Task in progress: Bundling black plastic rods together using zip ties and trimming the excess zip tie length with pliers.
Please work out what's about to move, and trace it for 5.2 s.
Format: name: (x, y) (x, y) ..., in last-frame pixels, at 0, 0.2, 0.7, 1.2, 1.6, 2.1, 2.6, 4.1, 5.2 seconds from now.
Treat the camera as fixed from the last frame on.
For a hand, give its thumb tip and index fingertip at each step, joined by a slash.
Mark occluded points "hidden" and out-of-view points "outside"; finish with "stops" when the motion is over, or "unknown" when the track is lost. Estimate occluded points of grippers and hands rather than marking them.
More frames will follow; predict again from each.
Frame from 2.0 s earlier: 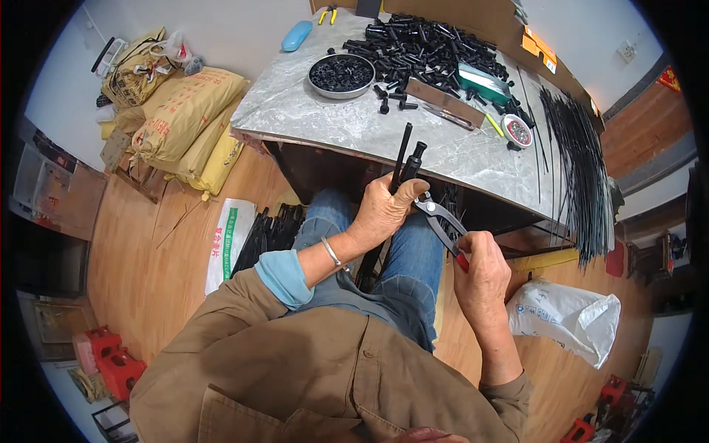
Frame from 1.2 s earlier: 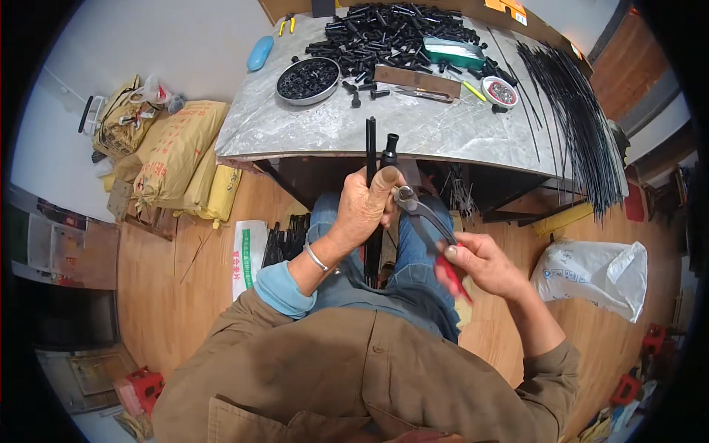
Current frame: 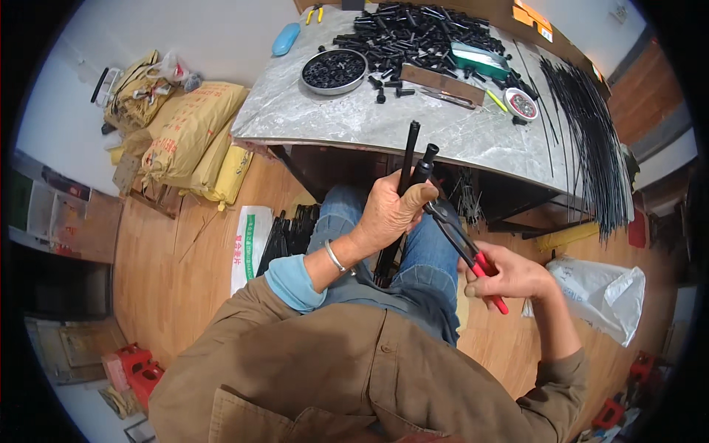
red-handled pliers: (460, 244) (458, 227) (459, 221) (443, 234) (443, 236) (493, 161) (515, 95) (456, 162) (448, 165)
bundle of black rods: (399, 213) (390, 212) (393, 206) (394, 203) (392, 206) (386, 191) (384, 180) (391, 194) (386, 192)
left hand: (432, 187)/(431, 194) (424, 182)/(421, 194) (411, 174)/(426, 191) (411, 164)/(427, 195) (413, 161)/(430, 199) (400, 137)/(414, 166) (395, 139)/(408, 168) (403, 158)/(419, 161) (403, 157)/(417, 165)
right hand: (470, 286)/(469, 273) (476, 253)/(467, 252) (474, 251)/(464, 238) (447, 251)/(429, 258) (439, 252)/(432, 274) (503, 166)/(505, 160) (522, 104)/(528, 104) (432, 157)/(417, 165) (420, 165)/(413, 177)

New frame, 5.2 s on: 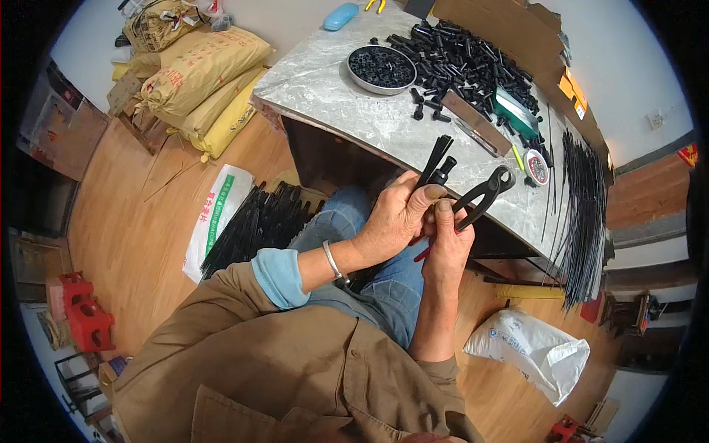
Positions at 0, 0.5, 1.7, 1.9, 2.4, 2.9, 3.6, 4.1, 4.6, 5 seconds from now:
red-handled pliers: (470, 208) (468, 208) (448, 241) (437, 254) (440, 262) (446, 265) (462, 195) (489, 184) stops
bundle of black rods: (404, 213) (404, 212) (386, 209) (389, 216) (397, 221) (395, 217) (397, 198) (365, 134) (478, 273) (442, 242)
left hand: (438, 187)/(439, 196) (436, 187)/(437, 194) (409, 157)/(422, 200) (417, 165)/(424, 209) (429, 181)/(431, 222) (424, 169)/(430, 211) (428, 167)/(419, 182) (327, 40)/(337, 56) (408, 233)/(409, 249) (473, 252)/(477, 234)
right hand: (444, 198)/(433, 206) (443, 198)/(433, 205) (433, 256)/(427, 236) (427, 275)/(415, 261) (436, 279)/(415, 276) (436, 274)/(422, 266) (453, 210)/(472, 206) (445, 205)/(457, 202) (488, 257)/(472, 259) (408, 236)/(416, 227)

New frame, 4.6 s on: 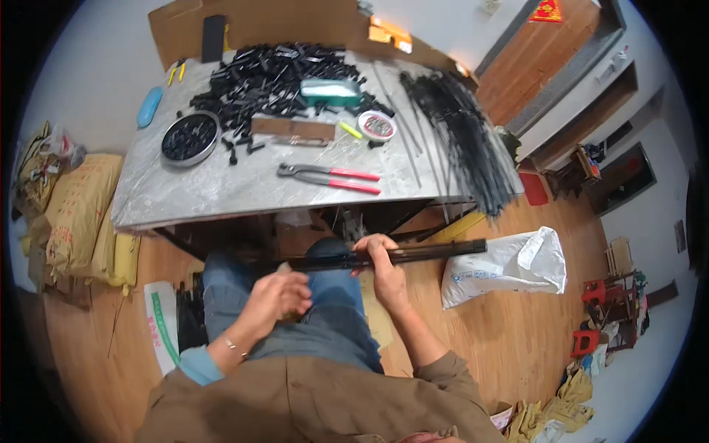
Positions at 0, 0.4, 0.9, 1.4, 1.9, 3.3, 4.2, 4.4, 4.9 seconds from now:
bundle of black rods: (371, 259) (315, 256) (278, 279) (276, 281) (282, 280) (288, 306) (297, 302) (295, 305) (289, 301)
left hand: (284, 265)/(299, 276) (336, 252)/(332, 233) (292, 242)/(292, 238) (274, 227)/(284, 234) (282, 228)/(291, 235) (290, 273)/(290, 285) (307, 281)/(297, 277) (310, 273)/(303, 274) (306, 261)/(300, 267)
right hand: (370, 241)/(358, 250) (292, 265)/(295, 252) (289, 252)/(301, 257) (295, 243)/(302, 230) (317, 229)/(303, 237) (308, 279)/(305, 277) (316, 271)/(310, 273) (311, 276)/(312, 272) (309, 267)/(305, 267)

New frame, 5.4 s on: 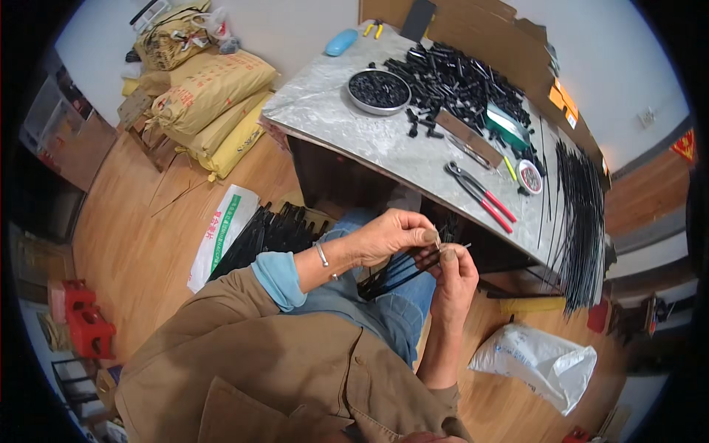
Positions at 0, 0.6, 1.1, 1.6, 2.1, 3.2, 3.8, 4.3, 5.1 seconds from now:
bundle of black rods: (399, 269) (399, 268) (396, 249) (400, 231) (396, 241) (407, 242) (409, 243) (412, 245) (418, 254)
small black plastic cap: hidden hidden hidden hidden hidden (438, 200) (442, 202) (448, 205) (456, 221)
left hand: (432, 235)/(435, 243) (445, 231)/(441, 238) (424, 163)/(426, 165) (383, 93)/(380, 87) (388, 86)/(383, 84) (438, 184)/(440, 190) (440, 190)/(440, 195) (444, 206)/(447, 199) (453, 215)/(460, 225)
right hand: (449, 250)/(437, 250) (447, 240)/(442, 239) (421, 232)/(421, 228) (421, 213)/(422, 214) (419, 220)/(417, 224) (423, 218)/(418, 220) (423, 219)/(419, 223) (434, 220)/(425, 223) (424, 238)/(428, 246)

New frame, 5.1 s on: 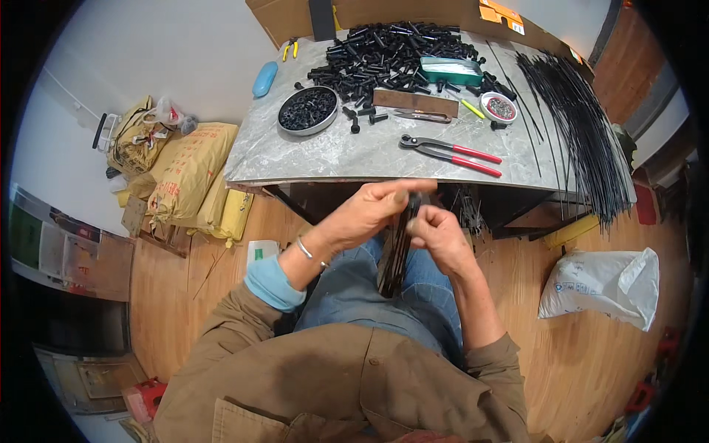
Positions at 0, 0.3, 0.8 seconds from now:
small black plastic cap: (417, 198) (414, 186) (401, 195)
left hand: (405, 196)/(428, 198) (413, 191)/(412, 180) (406, 207)/(402, 196)
right hand: (403, 226)/(412, 232) (405, 206)/(412, 222) (408, 211)/(410, 222)

